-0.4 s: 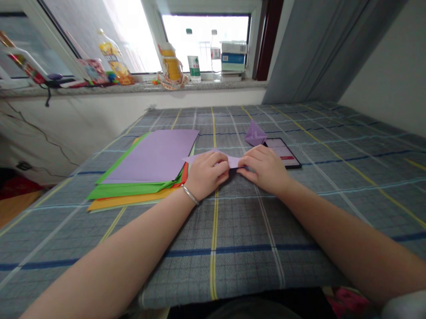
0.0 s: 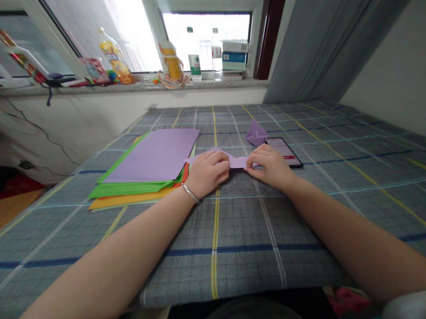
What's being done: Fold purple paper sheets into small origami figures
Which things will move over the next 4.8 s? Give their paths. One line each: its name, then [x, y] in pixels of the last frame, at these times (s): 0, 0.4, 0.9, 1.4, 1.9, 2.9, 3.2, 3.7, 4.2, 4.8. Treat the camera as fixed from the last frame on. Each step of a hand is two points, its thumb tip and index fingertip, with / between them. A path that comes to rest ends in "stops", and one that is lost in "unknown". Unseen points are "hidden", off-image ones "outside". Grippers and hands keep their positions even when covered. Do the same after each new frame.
purple paper sheet with creases: [232, 160] [230, 159] [221, 152] [230, 156] [230, 157] [229, 158] [227, 158] [227, 158] [229, 157] [224, 158]
left hand: [229, 168]/[227, 171] [225, 167]/[225, 170] [217, 159]/[217, 162] [231, 169]/[230, 170] [234, 170]/[227, 172] [228, 171]/[222, 169] [229, 170]/[218, 168] [229, 174]/[214, 170] [238, 173]/[231, 173] [227, 169]/[212, 168]
right hand: [247, 167]/[249, 170] [251, 166]/[254, 168] [262, 156]/[263, 157] [240, 168]/[241, 169] [239, 170]/[241, 173] [249, 165]/[250, 169] [250, 164]/[252, 169] [250, 165]/[252, 169] [242, 169]/[242, 172] [258, 163]/[260, 166]

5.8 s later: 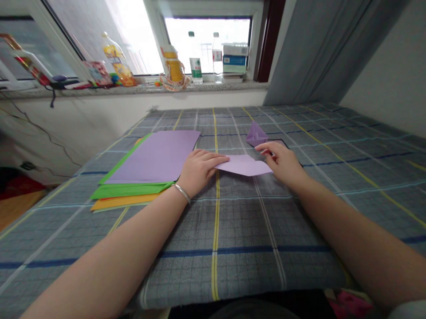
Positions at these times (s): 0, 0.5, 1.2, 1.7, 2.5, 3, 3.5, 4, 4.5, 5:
purple paper sheet with creases: [238, 165] [242, 166] [229, 150] [234, 168] [235, 174] [238, 176] [240, 175] [239, 175] [241, 176] [239, 172]
left hand: [219, 165]/[228, 159] [227, 167]/[236, 164] [226, 162]/[223, 155] [216, 165]/[199, 141] [218, 170]/[220, 160] [233, 187]/[235, 169] [238, 178]/[237, 163] [234, 184]/[237, 169] [233, 188]/[239, 174] [232, 188]/[240, 175]
right hand: [266, 155]/[256, 150] [255, 161]/[256, 159] [253, 153]/[253, 148] [255, 166]/[253, 163] [252, 176]/[257, 148] [257, 176]/[249, 168] [266, 177]/[251, 170] [262, 180]/[250, 174] [264, 182]/[251, 178] [252, 180]/[249, 183]

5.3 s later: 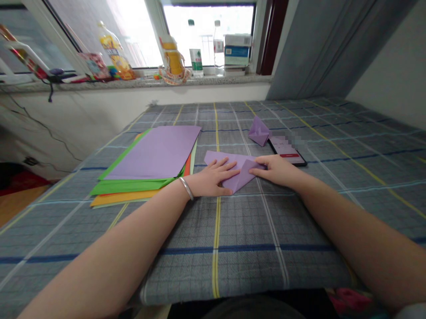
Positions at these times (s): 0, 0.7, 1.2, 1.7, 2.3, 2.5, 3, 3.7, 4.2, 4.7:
left hand: [232, 193]/[240, 171] [235, 189]/[232, 161] [231, 194]/[232, 161] [234, 189]/[229, 160] [234, 186]/[231, 164] [233, 184]/[231, 163] [237, 181]/[230, 159] [233, 194]/[233, 164] [236, 182]/[232, 163] [235, 189]/[236, 167]
right hand: [250, 171]/[249, 172] [244, 171]/[244, 169] [243, 170]/[244, 169] [243, 170]/[243, 167] [244, 170]/[241, 168] stops

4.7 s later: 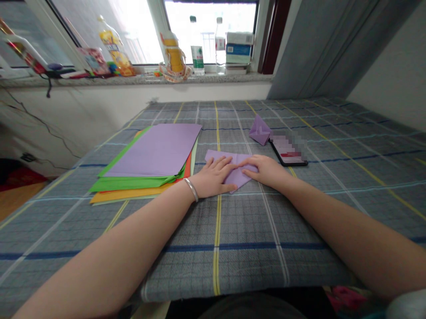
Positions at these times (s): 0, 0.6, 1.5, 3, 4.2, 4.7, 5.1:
purple paper sheet with creases: [237, 172] [238, 171] [240, 168] [241, 167] [237, 168] [238, 159] [239, 157]
left hand: [236, 188]/[237, 165] [240, 186]/[237, 167] [239, 190]/[236, 167] [238, 191]/[238, 163] [230, 197]/[237, 174] [235, 170]/[234, 171] [239, 168]/[239, 168]
right hand: [244, 171]/[238, 167] [239, 178]/[239, 167] [245, 179]/[250, 156] [266, 169]/[268, 163] [249, 179]/[241, 178] [245, 169]/[241, 168] [244, 167]/[243, 167]

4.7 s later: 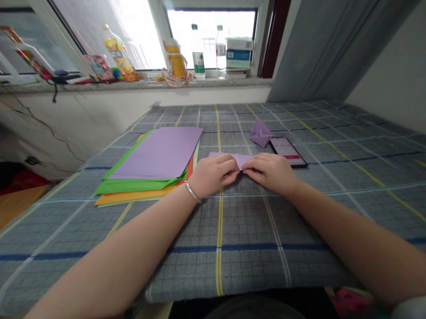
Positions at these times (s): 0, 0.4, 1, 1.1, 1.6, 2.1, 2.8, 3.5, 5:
purple paper sheet with creases: [240, 161] [241, 159] [242, 160] [242, 159] [244, 159] [244, 158] [242, 162] [235, 152] [240, 164]
left hand: [237, 172]/[236, 173] [241, 171]/[241, 171] [241, 169]/[240, 170] [241, 169]/[240, 170] [237, 169]/[243, 172] [237, 168]/[243, 171] [235, 163]/[239, 166] [217, 143]/[217, 147] [235, 177]/[233, 165]
right hand: [246, 171]/[243, 170] [245, 169]/[245, 170] [245, 171]/[245, 173] [245, 170]/[245, 172] [247, 169]/[243, 173] [247, 168]/[245, 172] [249, 165]/[245, 168] [258, 159]/[255, 158] [249, 174]/[248, 170]

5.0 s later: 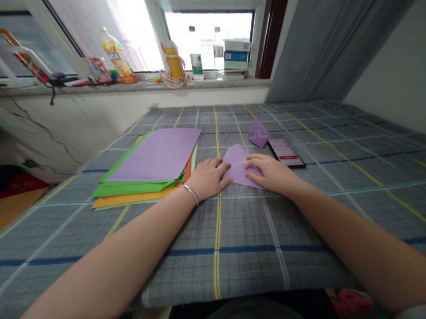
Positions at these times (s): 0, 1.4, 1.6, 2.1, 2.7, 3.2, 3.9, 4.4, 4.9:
purple paper sheet with creases: [238, 166] [239, 196] [237, 182] [235, 177] [237, 177] [234, 177] [239, 175] stops
left hand: [232, 179]/[231, 166] [230, 168]/[230, 160] [228, 166]/[225, 156] [224, 172]/[227, 159] [226, 170]/[231, 164] [221, 169]/[224, 164] [236, 190]/[240, 182] [234, 182]/[231, 182] [231, 175]/[226, 175]
right hand: [247, 175]/[245, 171] [251, 165]/[249, 165] [256, 161]/[255, 166] [255, 169]/[256, 163] [254, 172]/[245, 164] [244, 187]/[238, 180] [246, 191]/[244, 189] [245, 179]/[247, 180] [241, 172]/[244, 171]

